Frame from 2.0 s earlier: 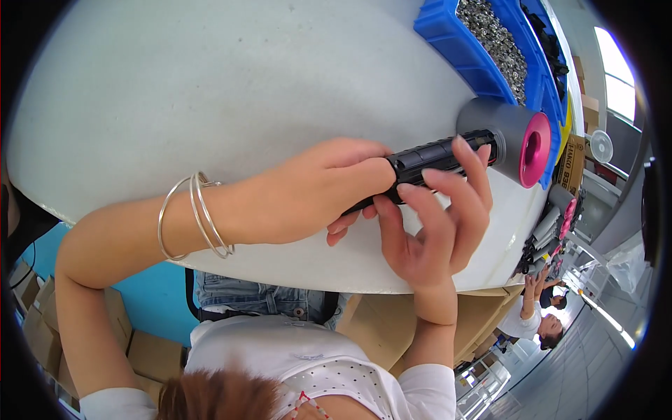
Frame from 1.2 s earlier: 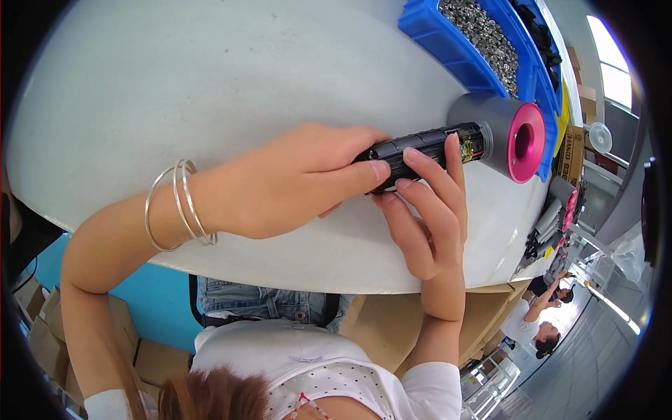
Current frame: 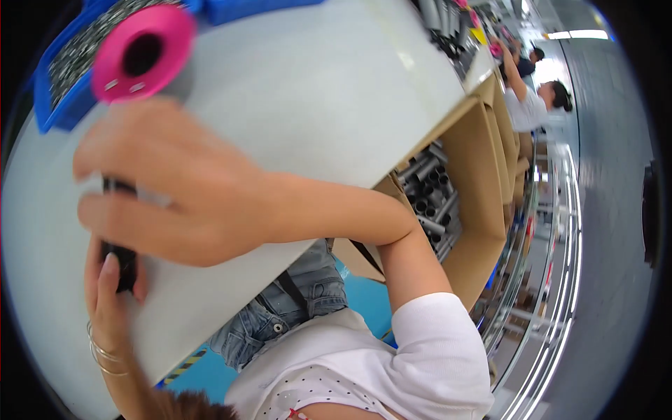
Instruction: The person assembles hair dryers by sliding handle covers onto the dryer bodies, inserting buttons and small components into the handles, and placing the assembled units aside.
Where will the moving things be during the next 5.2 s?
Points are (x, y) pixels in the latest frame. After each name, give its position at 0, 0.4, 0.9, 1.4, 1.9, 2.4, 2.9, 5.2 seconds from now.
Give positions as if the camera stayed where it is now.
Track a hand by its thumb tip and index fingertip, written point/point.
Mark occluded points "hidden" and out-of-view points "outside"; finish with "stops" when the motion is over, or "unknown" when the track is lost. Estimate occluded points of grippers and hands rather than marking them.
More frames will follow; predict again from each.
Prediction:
gray hair dryer with pink ring: (128, 100) (112, 119) (97, 133) hidden hidden hidden (31, 254) hidden
gray tubular handle cover: hidden hidden hidden (386, 129) (135, 188) (167, 299) (164, 266) hidden
left hand: (116, 252)/(126, 215) (107, 240)/(113, 208) (143, 282)/(143, 212) (71, 210)/(72, 75) unknown
right hand: (151, 207)/(132, 190) (430, 173)/(427, 160) (418, 191)/(426, 182) (403, 136)/(377, 100) (104, 217)/(117, 125) (159, 308)/(127, 249) (153, 303)/(134, 242) unknown

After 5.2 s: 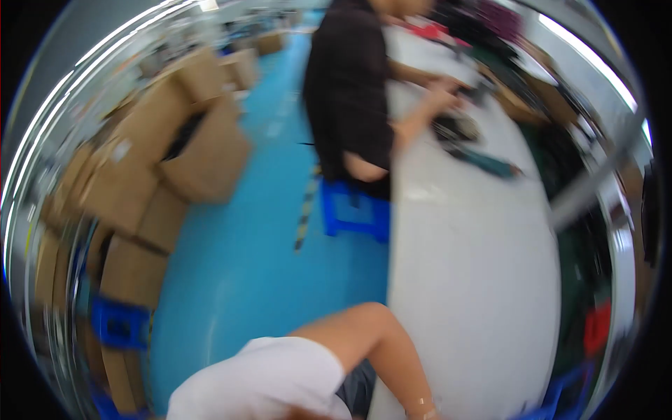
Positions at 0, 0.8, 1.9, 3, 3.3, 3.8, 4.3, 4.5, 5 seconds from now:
gray hair dryer with pink ring: hidden outside outside outside outside (536, 377) outside outside outside
gray tubular handle cover: hidden outside outside outside outside (473, 415) outside outside outside
black curved switch panel: hidden hidden outside outside outside (527, 384) outside outside outside
left hand: outside outside outside outside outside (522, 395)/(526, 389) outside outside outside

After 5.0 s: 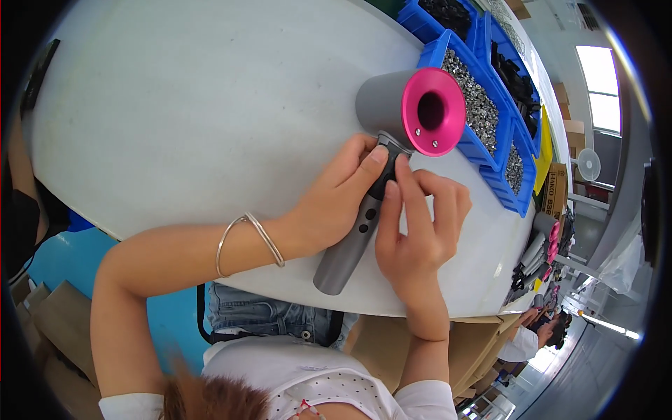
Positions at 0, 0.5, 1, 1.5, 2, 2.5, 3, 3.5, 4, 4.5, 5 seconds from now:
gray hair dryer with pink ring: (394, 145) (441, 120) (369, 228) (353, 168) (340, 177) (340, 173) (343, 175) (352, 174) (353, 180) (360, 179) (372, 187)
gray tubular handle cover: (349, 245) (414, 223) (367, 273) (344, 234) (315, 240) (320, 230) (320, 229) (333, 230) (341, 237) (358, 234) (377, 233)
black curved switch panel: (388, 165) (414, 143) hidden hidden hidden hidden hidden hidden hidden hidden hidden
small black slider button: (400, 159) (428, 133) hidden hidden hidden hidden hidden hidden hidden hidden hidden
small silver button: hidden hidden hidden hidden (472, 83) (388, 226) (368, 204) (373, 197) (374, 202) (376, 205) (388, 208)
left hand: (379, 148)/(389, 159) (345, 54)/(352, 53) (373, 108)/(390, 145) (373, 112)/(391, 95) (381, 125)/(410, 111) (380, 125)/(405, 114) (392, 120)/(404, 113) (406, 94)/(420, 114) (379, 125)/(401, 108) (376, 114)/(395, 102) (394, 92)/(396, 123)
right hand: (395, 185)/(403, 160) (361, 218)/(385, 187) (334, 293)/(331, 239) (375, 188)/(377, 173) (468, 83)/(471, 80) (388, 232)/(387, 214) (370, 230)/(369, 206) (374, 233)/(371, 200) (513, 158)/(513, 153) (519, 155)/(521, 150) (425, 219)/(426, 198)

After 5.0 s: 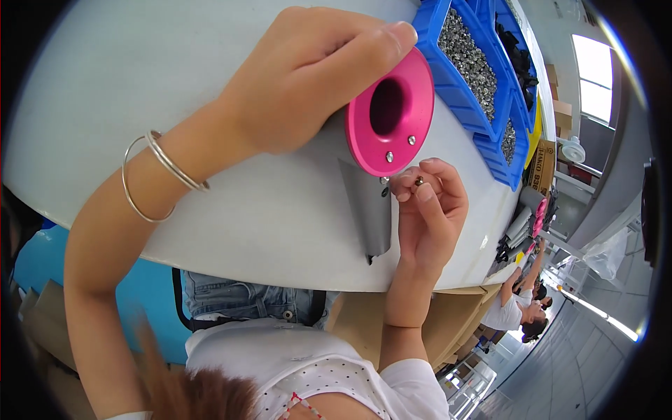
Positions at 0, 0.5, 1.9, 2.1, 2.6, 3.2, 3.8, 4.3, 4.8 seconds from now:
gray hair dryer with pink ring: (365, 152) (369, 157) (480, 214) (529, 219) stops
gray tubular handle cover: (371, 210) (367, 200) (469, 245) (518, 234) stops
small silver button: (419, 182) (396, 193) hidden hidden hidden hidden hidden hidden hidden
gray hair dryer with pink ring: hidden hidden hidden hidden hidden (428, 165) (449, 192) (500, 184) (460, 184)
left hand: (403, 33)/(394, 76) (414, 36)/(394, 75) (294, 7)/(312, 16) (361, 55)/(356, 58) unknown
right hand: (421, 190)/(423, 167) (389, 196)/(402, 184) (434, 247)/(443, 230) (502, 229)/(512, 234) (495, 229)/(514, 232) (352, 194)/(363, 171) (358, 206)/(362, 201) (366, 206)/(398, 186) (363, 210)/(389, 198)

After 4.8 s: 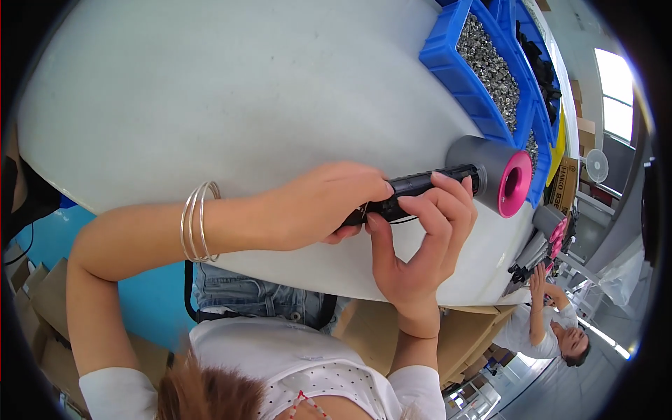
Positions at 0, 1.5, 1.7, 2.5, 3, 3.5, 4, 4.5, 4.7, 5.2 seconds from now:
gray hair dryer with pink ring: (472, 180) (474, 178) (487, 181) (378, 85) (415, 81) (499, 6) hidden (596, 83) (591, 81) (450, 177)
gray tubular handle cover: hidden hidden hidden hidden (444, 306) (501, 305) (415, 251) (435, 218) (436, 216) (380, 254)
left hand: (382, 187)/(365, 217) (367, 200)/(376, 179) (356, 209)/(394, 166) (345, 159)/(347, 134) (437, 285)/(419, 207) (536, 201)/(507, 131) (546, 135)/(536, 78) (512, 192)/(522, 114) (505, 157)/(503, 91) unknown
right hand: (378, 213)/(404, 201) (382, 205)/(395, 213) (380, 213)/(394, 204) (431, 301)/(429, 300) (451, 308)/(444, 302) (524, 324)/(530, 296) (391, 228)/(420, 184) (422, 173)/(442, 158) (426, 166)/(437, 157) (349, 225)/(386, 209)

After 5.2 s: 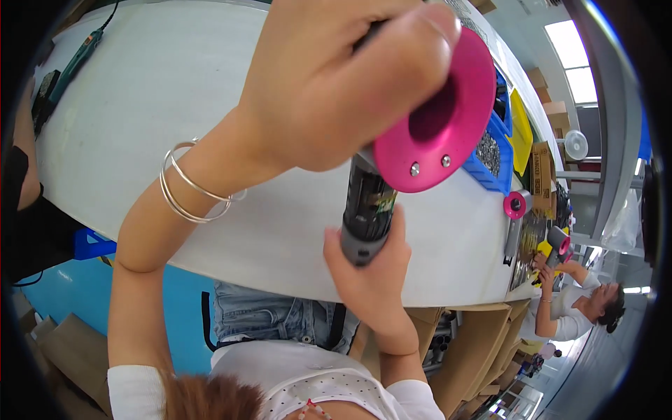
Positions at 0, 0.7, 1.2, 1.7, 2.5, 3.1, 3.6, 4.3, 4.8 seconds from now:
gray hair dryer with pink ring: (376, 171) (383, 203) (366, 172) (374, 145) (331, 112) (332, 103) (328, 102) (335, 104) (340, 112)
gray tubular handle cover: (361, 250) (361, 270) (348, 258) (336, 229) (310, 199) (311, 198) (310, 195) (311, 207) (312, 219)
black curved switch panel: hidden hidden hidden hidden hidden (376, 138) (349, 115) (335, 119) (338, 128)
left hand: (447, 24)/(430, 44) (466, 82)/(465, 87) (392, 61)/(374, 95) (369, 159)/(371, 140) (333, 130)/(331, 116) (328, 120)/(341, 120) (322, 114)/(336, 122) (340, 128)/(345, 124) (345, 136)/(345, 127)
right hand: (334, 233)/(358, 216) (327, 268)/(331, 224) (324, 235)/(347, 206) (332, 221)/(349, 173) (449, 67)/(454, 67) (384, 136)/(379, 111) (369, 124)/(366, 110) (370, 146)/(373, 131) (397, 28)/(400, 25)

